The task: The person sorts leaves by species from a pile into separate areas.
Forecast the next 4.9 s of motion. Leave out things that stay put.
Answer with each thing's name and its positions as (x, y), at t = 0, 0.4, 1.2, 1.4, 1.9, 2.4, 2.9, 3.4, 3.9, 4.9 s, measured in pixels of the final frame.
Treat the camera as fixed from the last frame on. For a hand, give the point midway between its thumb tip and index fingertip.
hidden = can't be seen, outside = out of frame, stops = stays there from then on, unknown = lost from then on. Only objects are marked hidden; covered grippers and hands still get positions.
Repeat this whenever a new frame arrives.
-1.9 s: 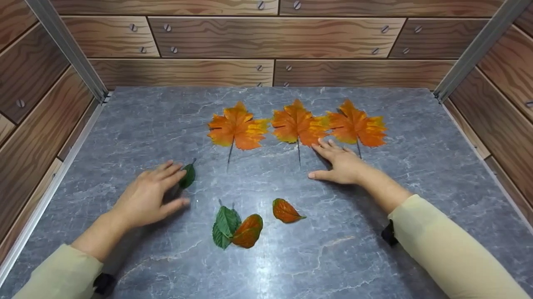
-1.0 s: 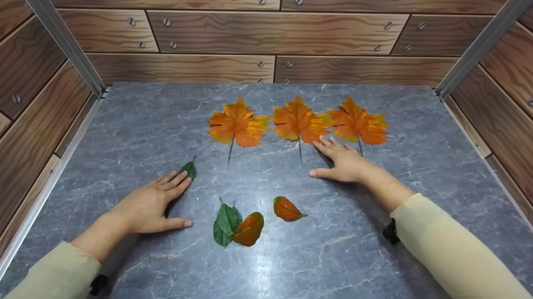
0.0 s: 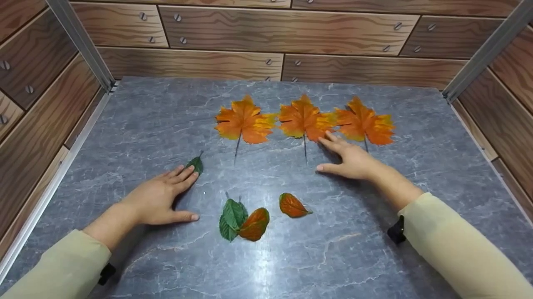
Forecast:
small green leaf: (234, 213) (234, 213) (234, 213) (234, 213) (234, 213) (232, 216) (233, 217) (226, 191) (220, 170) (213, 173)
right hand: (324, 156) (323, 149) (256, 184) (245, 195) (237, 207) (236, 210) (237, 212) (232, 183) (233, 167) (226, 173)

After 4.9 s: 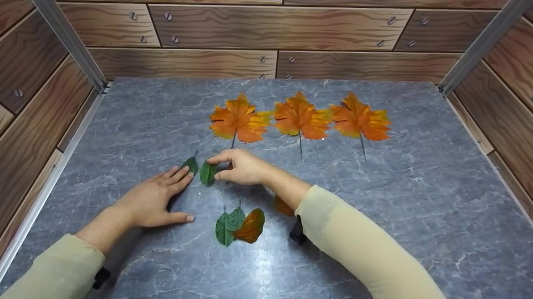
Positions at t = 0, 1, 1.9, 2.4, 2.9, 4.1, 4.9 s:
right hand: (221, 173) (221, 173) (234, 199) (241, 209) (245, 216) (249, 219) (251, 218)

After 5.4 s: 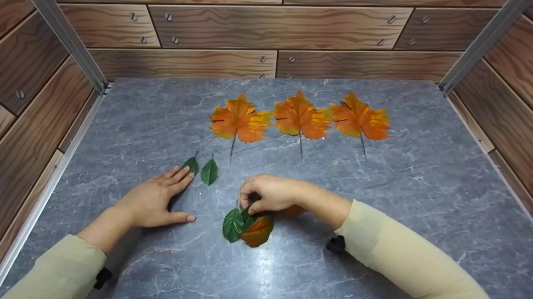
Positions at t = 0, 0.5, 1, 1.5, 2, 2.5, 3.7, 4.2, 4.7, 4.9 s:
small green leaf: (247, 218) (252, 205) (252, 185) (245, 173) (242, 166) (232, 171) stops
right hand: (257, 214) (264, 201) (256, 171) (256, 167) (247, 160) (245, 167) (244, 169) (245, 169) (236, 204) (237, 213)

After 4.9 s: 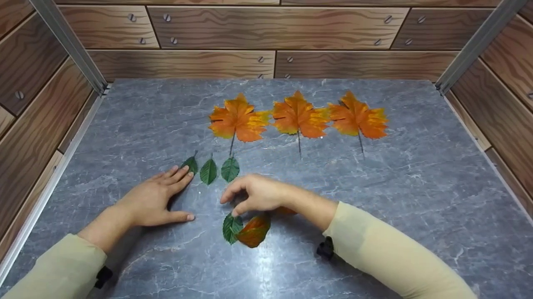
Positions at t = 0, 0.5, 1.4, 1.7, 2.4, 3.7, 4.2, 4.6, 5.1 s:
small green leaf: (232, 228) (232, 227) (232, 227) (232, 227) (231, 228) (238, 168) (253, 157) (254, 158) (251, 165)
right hand: (236, 211) (239, 218) (243, 222) (244, 222) (244, 216) (255, 158) (263, 151) (261, 151) (259, 159)

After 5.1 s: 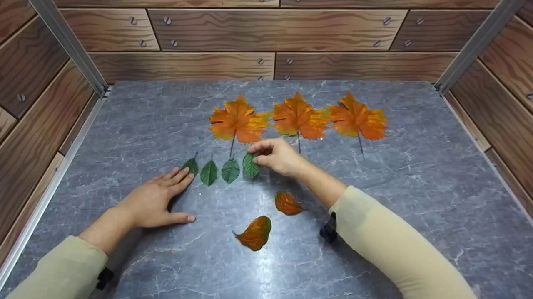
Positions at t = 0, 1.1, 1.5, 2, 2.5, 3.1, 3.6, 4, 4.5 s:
orange oval leaf with green edge: (288, 203) (288, 203) (288, 203) (288, 203) (288, 203) (288, 203) (287, 204) (293, 198) (317, 174)
right hand: (259, 161) (259, 167) (258, 168) (259, 168) (262, 164) (280, 185) (285, 196) (294, 196) (323, 173)

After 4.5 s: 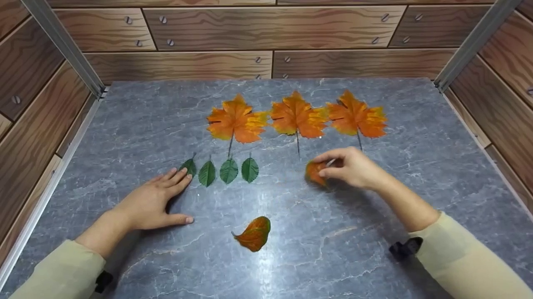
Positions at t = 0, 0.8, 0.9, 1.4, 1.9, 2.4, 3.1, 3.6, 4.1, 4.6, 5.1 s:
orange oval leaf with green edge: (316, 173) (353, 166) stops
right hand: (322, 172) (358, 164) (358, 165) (363, 163) (362, 182) (362, 187) (359, 190) unknown

